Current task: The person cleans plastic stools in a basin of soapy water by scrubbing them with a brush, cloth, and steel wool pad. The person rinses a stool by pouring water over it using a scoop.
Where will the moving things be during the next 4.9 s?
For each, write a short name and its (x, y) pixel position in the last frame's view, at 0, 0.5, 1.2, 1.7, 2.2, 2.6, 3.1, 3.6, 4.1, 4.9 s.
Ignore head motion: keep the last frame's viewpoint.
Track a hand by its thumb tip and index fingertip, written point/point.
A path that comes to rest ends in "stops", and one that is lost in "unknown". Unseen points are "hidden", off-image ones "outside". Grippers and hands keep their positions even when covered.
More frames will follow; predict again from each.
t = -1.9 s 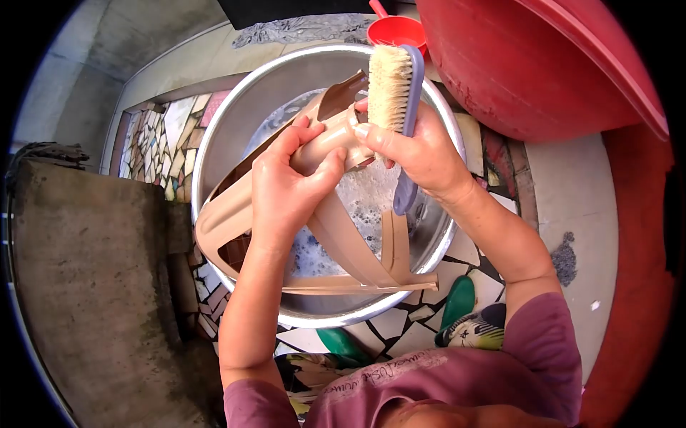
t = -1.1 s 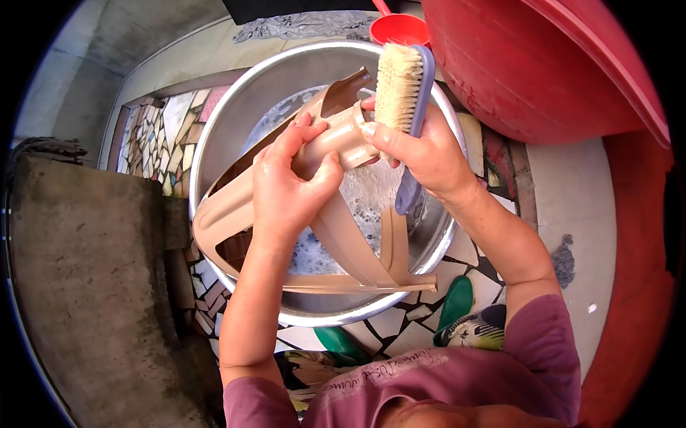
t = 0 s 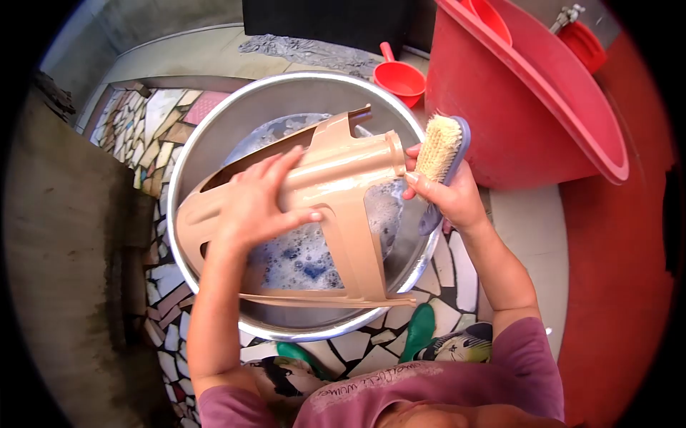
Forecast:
beige plastic stool: (305, 198) (298, 202) (285, 187) (284, 196) (277, 188) (271, 189) (252, 201) (256, 208) (246, 205) (241, 224)
purple scrub brush: (442, 163) (450, 180) (401, 117) (358, 175) (372, 151) (310, 127) (255, 106) (239, 120) (206, 196) (236, 286)
left hand: (314, 213)/(294, 152) (319, 236)/(270, 187) (358, 225)/(339, 175) (348, 218)/(332, 174) (351, 220)/(333, 175) (349, 218)/(331, 175) (322, 219)/(299, 176) (208, 215)/(195, 199) (206, 214)/(193, 199) (201, 220)/(204, 204)
right hand: (415, 175)/(412, 149) (440, 178)/(470, 133) (399, 133)/(402, 109) (369, 179)/(375, 149) (377, 176)/(373, 148) (320, 146)/(307, 123) (258, 113)/(253, 99) (239, 142)/(236, 123) (213, 187)/(209, 167) (246, 295)/(223, 280)

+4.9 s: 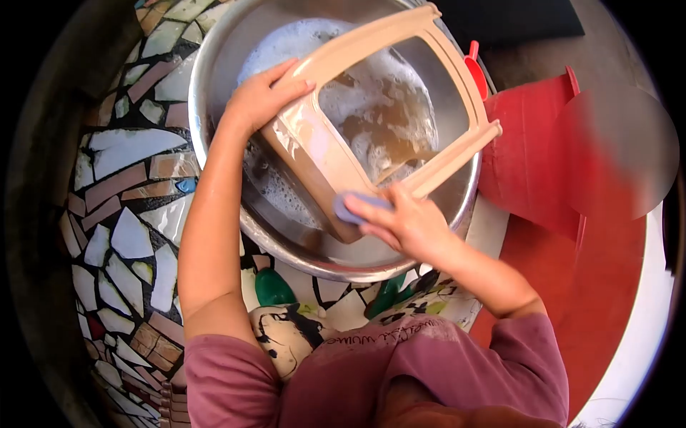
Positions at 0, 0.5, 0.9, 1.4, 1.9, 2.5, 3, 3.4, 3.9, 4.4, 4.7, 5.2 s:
beige plastic stool: (364, 123) (360, 129) (353, 115) (360, 119) (366, 133) (369, 130) (377, 118) (361, 123) (362, 128) (412, 117) (423, 121) (393, 122)
purple scrub brush: (359, 205) (294, 129) (275, 130) (348, 212) (386, 194) (399, 221) (468, 128) (454, 130) (396, 215) (389, 154) (400, 198) (357, 188)
left hand: (311, 85)/(290, 64) (295, 75)/(295, 68) (285, 81)/(291, 86) (296, 80)/(296, 96) (293, 79)/(298, 95) (286, 73)/(289, 89) (282, 68)/(281, 90) (280, 68)/(275, 92) (286, 69)/(280, 89) (392, 80)/(364, 96) (430, 116)/(395, 118) (386, 93)/(343, 101)
right hand: (362, 220)/(341, 191) (325, 176)/(292, 147) (302, 165)/(275, 136) (349, 220)/(330, 192) (385, 220)/(374, 192) (411, 219)/(414, 195) (453, 154)/(459, 135) (444, 163)/(448, 145) (391, 229)/(396, 202) (390, 205)/(394, 170) (393, 228)/(399, 200) (368, 215)/(371, 181)

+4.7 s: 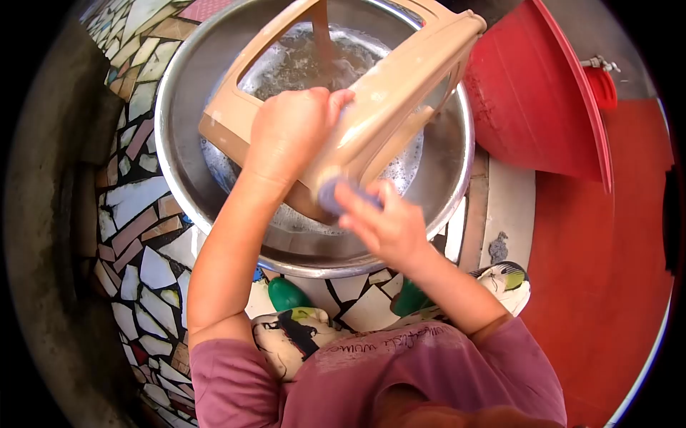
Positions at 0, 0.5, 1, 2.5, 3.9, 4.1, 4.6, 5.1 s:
beige plastic stool: (348, 107) (327, 118) (333, 110) (372, 91) (445, 100) (443, 99) stops
purple scrub brush: (343, 196) (294, 198) (344, 196) (471, 75) (470, 106) (467, 107) (461, 109) (462, 116)
left hand: (350, 100)/(320, 115) (305, 93)/(275, 115) (323, 113)/(288, 131) (332, 144)/(308, 161) (443, 131)/(453, 79) (439, 129)/(452, 79) (440, 129)/(452, 79) (436, 126)/(444, 76)
right hand: (346, 228)/(338, 199) (315, 221)/(303, 188) (350, 216)/(339, 181) (470, 90)/(473, 69) (477, 95)/(478, 89) (475, 96)/(476, 89) (473, 94)/(472, 87) (464, 107)/(471, 93)

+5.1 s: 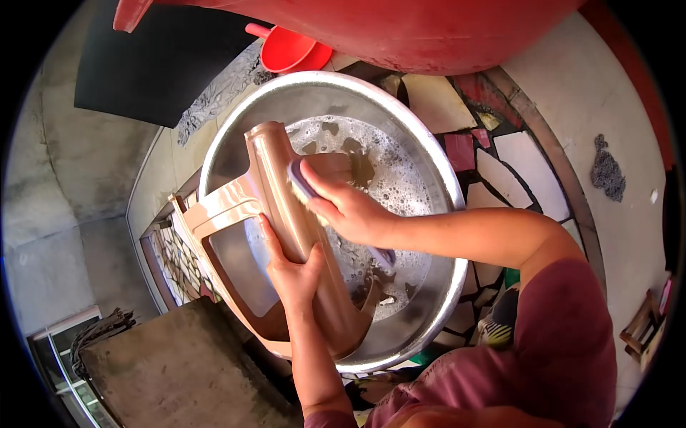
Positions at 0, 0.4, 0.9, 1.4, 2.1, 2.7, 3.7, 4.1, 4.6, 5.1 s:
beige plastic stool: (279, 244) (270, 263) (267, 275) (268, 275) (270, 274) (276, 279) (275, 279) (276, 278) (277, 279) (270, 275)
purple scrub brush: (322, 198) (275, 128) (296, 163) (294, 170) (282, 209) (215, 219) (234, 245) (196, 247) (184, 214) (184, 217)
left hand: (317, 246)/(259, 217) (331, 243)/(272, 214) (342, 243)/(281, 212) (338, 241)/(280, 211) (342, 270)/(293, 243) (346, 282)/(299, 250) (340, 283)/(293, 248) stops
right hand: (308, 193)/(301, 152) (284, 158)/(273, 120) (305, 177)/(285, 140) (302, 188)/(276, 153) (303, 216)/(263, 205) (236, 229)/(213, 218) (249, 248)/(226, 250) (210, 251)/(195, 245) (199, 227)/(189, 213) (196, 226)/(187, 209)

